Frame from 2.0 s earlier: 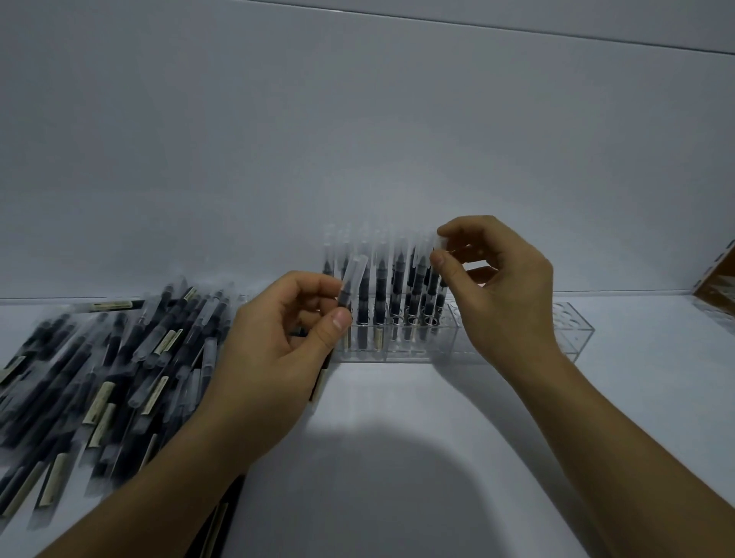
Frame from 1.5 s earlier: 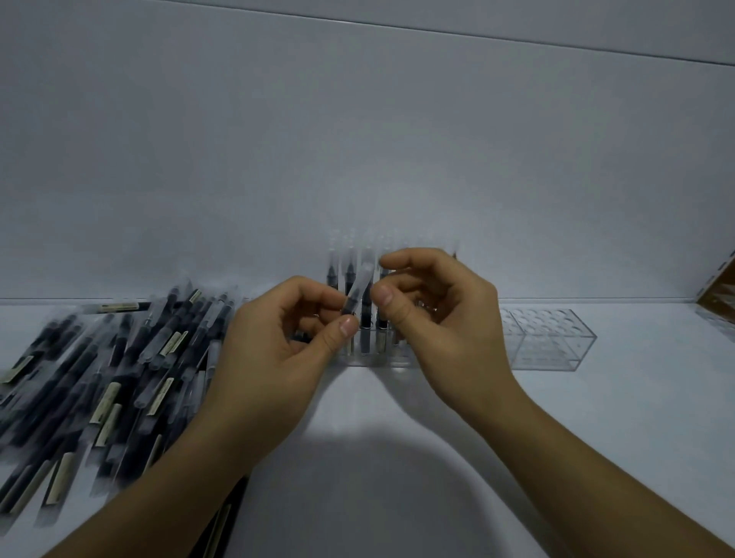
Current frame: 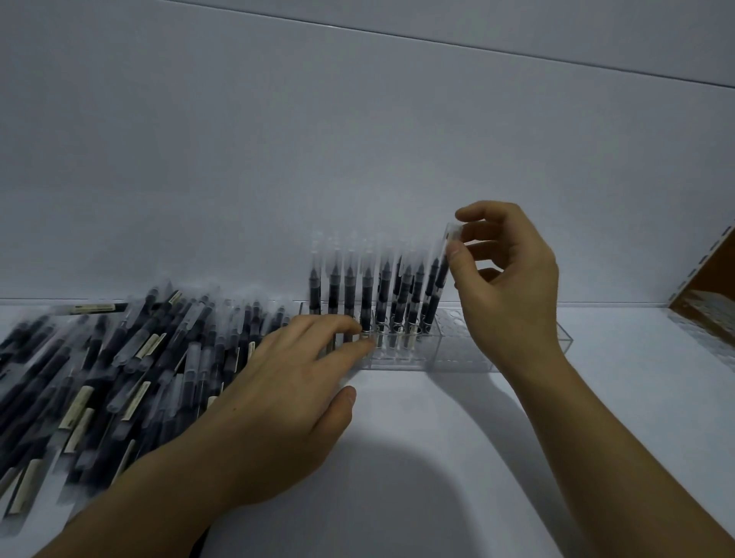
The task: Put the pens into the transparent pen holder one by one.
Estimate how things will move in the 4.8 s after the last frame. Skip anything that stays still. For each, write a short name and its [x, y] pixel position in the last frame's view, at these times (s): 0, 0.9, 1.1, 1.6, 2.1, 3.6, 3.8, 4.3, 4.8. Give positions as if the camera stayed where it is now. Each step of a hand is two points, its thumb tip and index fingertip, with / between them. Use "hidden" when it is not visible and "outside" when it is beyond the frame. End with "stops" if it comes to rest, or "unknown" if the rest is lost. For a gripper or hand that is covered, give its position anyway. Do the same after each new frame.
bunch of black pens: [69, 370] [69, 370] [69, 370] [69, 370] [53, 402] [102, 360] [94, 334] [77, 216] [214, 206]
left hand: [350, 385]/[374, 342] [342, 368]/[359, 332] [340, 385]/[350, 352] [24, 343]/outside [102, 346]/[23, 365] [169, 328]/[134, 320] [161, 308]/[137, 297] [106, 170]/[91, 168] [228, 156]/[208, 162]
right hand: [453, 240]/[460, 217] [387, 299]/[383, 285] [372, 321]/[364, 316] [326, 359]/[312, 360] [281, 399]/[270, 380] [287, 393]/[278, 369] [285, 396]/[275, 373] [284, 395]/[274, 374] [362, 287]/[291, 301]

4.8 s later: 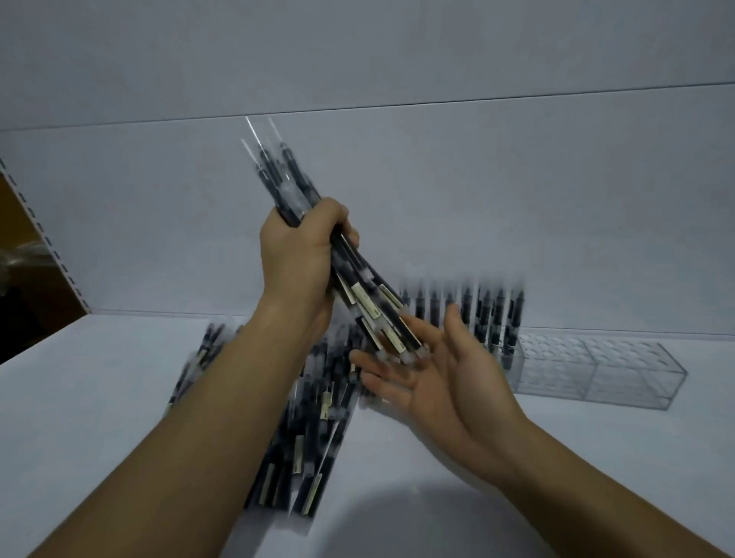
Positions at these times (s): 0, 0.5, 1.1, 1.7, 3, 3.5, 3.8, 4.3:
bunch of black pens: [333, 247] [360, 285] [399, 307] [392, 317] [375, 327] [376, 331] [378, 334] [383, 335]
black pen with clear cap: hidden hidden hidden [437, 309] [487, 295] [469, 317] [468, 320] hidden
black pen with clear cap: hidden hidden [400, 245] [441, 271] [388, 276] [402, 280] [408, 278] [421, 280]
left hand: [344, 213]/[333, 220] [386, 259]/[367, 246] [440, 304]/[445, 285] [434, 322]/[440, 308] [409, 321]/[411, 310] [412, 322]/[415, 312] [415, 321]/[417, 313] [421, 327]/[431, 319]
right hand: [445, 308]/[387, 319] [466, 317]/[408, 342] [452, 321]/[401, 356] [460, 284]/[467, 269] [490, 274]/[516, 231] [473, 289]/[482, 265] [469, 293]/[475, 268] [461, 307]/[460, 286]

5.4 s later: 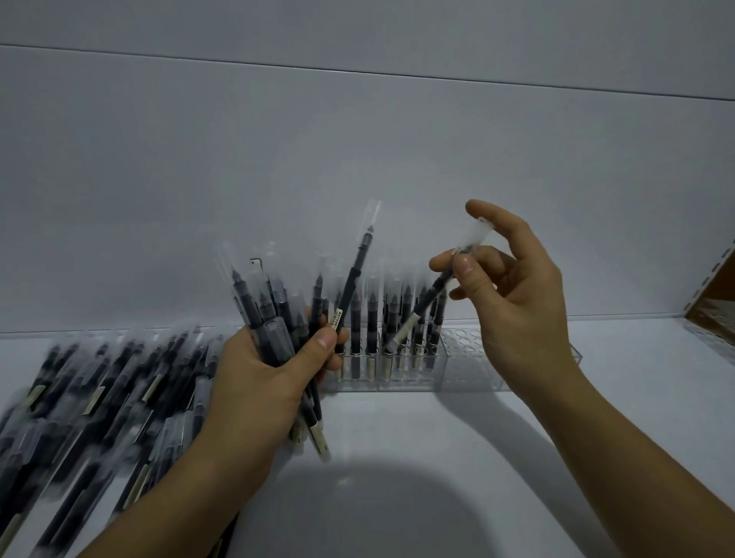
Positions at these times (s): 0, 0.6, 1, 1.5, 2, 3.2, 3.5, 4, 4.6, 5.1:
bunch of black pens: [283, 349] [286, 349] [284, 348] [298, 345] [306, 349] [302, 352] [302, 352] [304, 353] [316, 357] [322, 359]
black pen with clear cap: [433, 292] [416, 309] [407, 326] [405, 328] [405, 328] [405, 328] [405, 328] [405, 328] hidden hidden
black pen with clear cap: [354, 276] [359, 279] [359, 275] [383, 288] [419, 305] [426, 318] [423, 325] hidden hidden hidden
black pen with clear cap: hidden hidden hidden hidden hidden [349, 349] [350, 347] [352, 350] [388, 344] [445, 310]
left hand: [326, 334]/[333, 319] [327, 333]/[334, 323] [328, 332]/[336, 321] [342, 340]/[345, 329] [350, 349]/[348, 337] [344, 346]/[346, 332] [345, 346]/[347, 333] [349, 349]/[350, 337] [367, 358]/[369, 357] [364, 361]/[356, 365]
right hand: [458, 258]/[470, 209] [420, 286]/[435, 238] [407, 300]/[415, 260] [425, 275]/[435, 239] [443, 261]/[445, 225] [422, 288]/[436, 261] [417, 295]/[430, 270] [419, 286]/[423, 272] [406, 293]/[421, 253] [463, 261]/[477, 226]

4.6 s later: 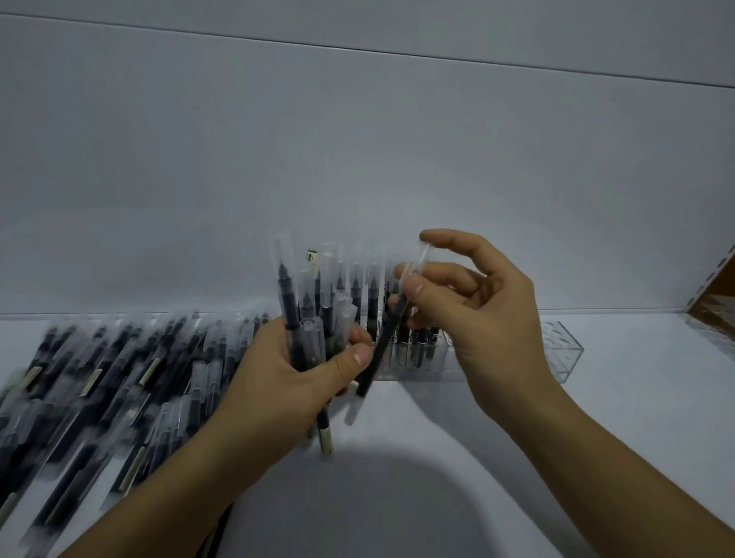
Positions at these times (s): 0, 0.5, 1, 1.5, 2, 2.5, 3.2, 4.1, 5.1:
bunch of black pens: [315, 343] [321, 346] [314, 346] [305, 340] [304, 341] [309, 345] [309, 345] [341, 347] [324, 343]
black pen with clear cap: [388, 331] [447, 298] [458, 286] [443, 308] [442, 319] [442, 319] [442, 319] [442, 319] hidden
black pen with clear cap: hidden hidden hidden hidden [344, 336] [353, 346] [490, 297] [501, 282] [449, 299]
left hand: [366, 345]/[369, 344] [363, 348]/[355, 352] [361, 343]/[361, 368] [346, 333]/[358, 357] [342, 333]/[353, 313] [356, 339]/[365, 318] [353, 339]/[362, 327] [371, 353]/[355, 341] [359, 338]/[372, 339]
right hand: [408, 281]/[424, 239] [467, 249]/[482, 213] [465, 257]/[477, 215] [440, 280]/[445, 242] [439, 287]/[449, 252] [382, 311]/[373, 288] [502, 234]/[505, 250] [525, 232]/[508, 235] [453, 269]/[458, 246]

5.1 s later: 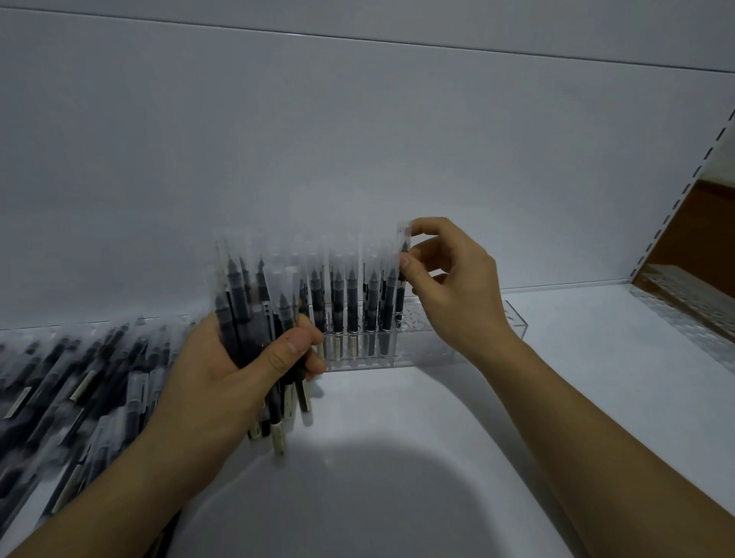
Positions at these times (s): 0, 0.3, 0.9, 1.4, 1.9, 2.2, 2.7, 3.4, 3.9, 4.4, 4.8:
black pen with clear cap: hidden hidden [297, 353] [326, 322] [424, 270] [430, 263] [406, 281] [400, 297] hidden hidden hidden
black pen with clear cap: hidden hidden hidden hidden [292, 356] [292, 358] [294, 357] [294, 358] [298, 366] [389, 290] [429, 263]
left hand: [297, 331]/[313, 331] [300, 333]/[297, 323] [316, 344]/[305, 298] [310, 336]/[298, 311] [302, 332]/[308, 320] [299, 331]/[302, 322] [298, 331]/[300, 321] [294, 331]/[297, 316] [311, 333]/[313, 305] [295, 326]/[299, 315] [296, 326]/[313, 321]
right hand: [401, 255]/[405, 232] [396, 266]/[401, 253] [320, 299]/[322, 286] [350, 285]/[348, 287] [440, 229]/[434, 225] [448, 223]/[447, 224] [413, 242]/[410, 238] [399, 266]/[414, 223] [309, 304]/[310, 308] [398, 235]/[387, 236] [435, 214]/[433, 218]

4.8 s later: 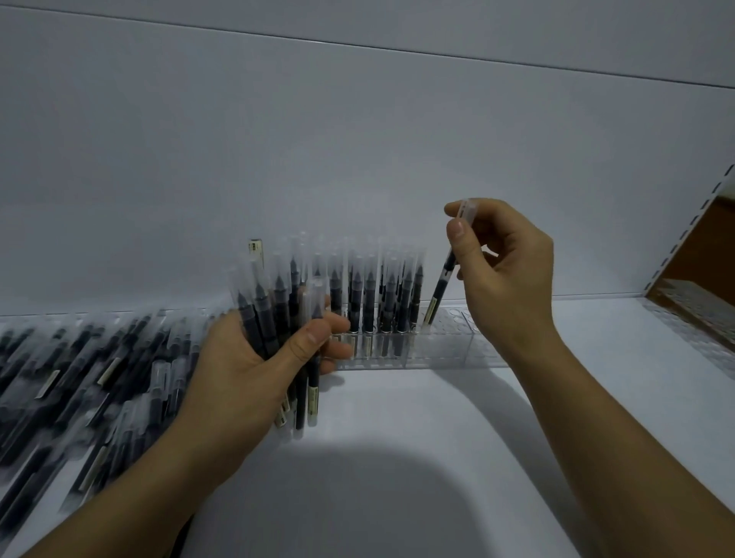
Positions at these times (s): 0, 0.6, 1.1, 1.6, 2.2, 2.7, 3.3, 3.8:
bunch of black pens: [284, 335] [281, 340] [287, 343] [297, 349] [293, 336] [302, 337] [303, 342] [310, 341]
black pen with clear cap: [448, 268] [425, 288] [419, 300] hidden hidden hidden hidden hidden
black pen with clear cap: hidden hidden [322, 360] [321, 358] [350, 327] [384, 315] [462, 273] [454, 260]
left hand: [319, 323]/[335, 318] [317, 323]/[322, 314] [324, 338]/[331, 317] [327, 336]/[336, 333] [323, 332]/[337, 325] [335, 339]/[335, 306] [329, 341]/[349, 337] [333, 333]/[353, 341]
right hand: [456, 220]/[454, 224] [423, 253]/[430, 224] [418, 265]/[429, 252] [382, 289]/[377, 283] [373, 286]/[366, 281] [406, 262]/[398, 260] [483, 230]/[471, 229] [475, 217]/[464, 211]

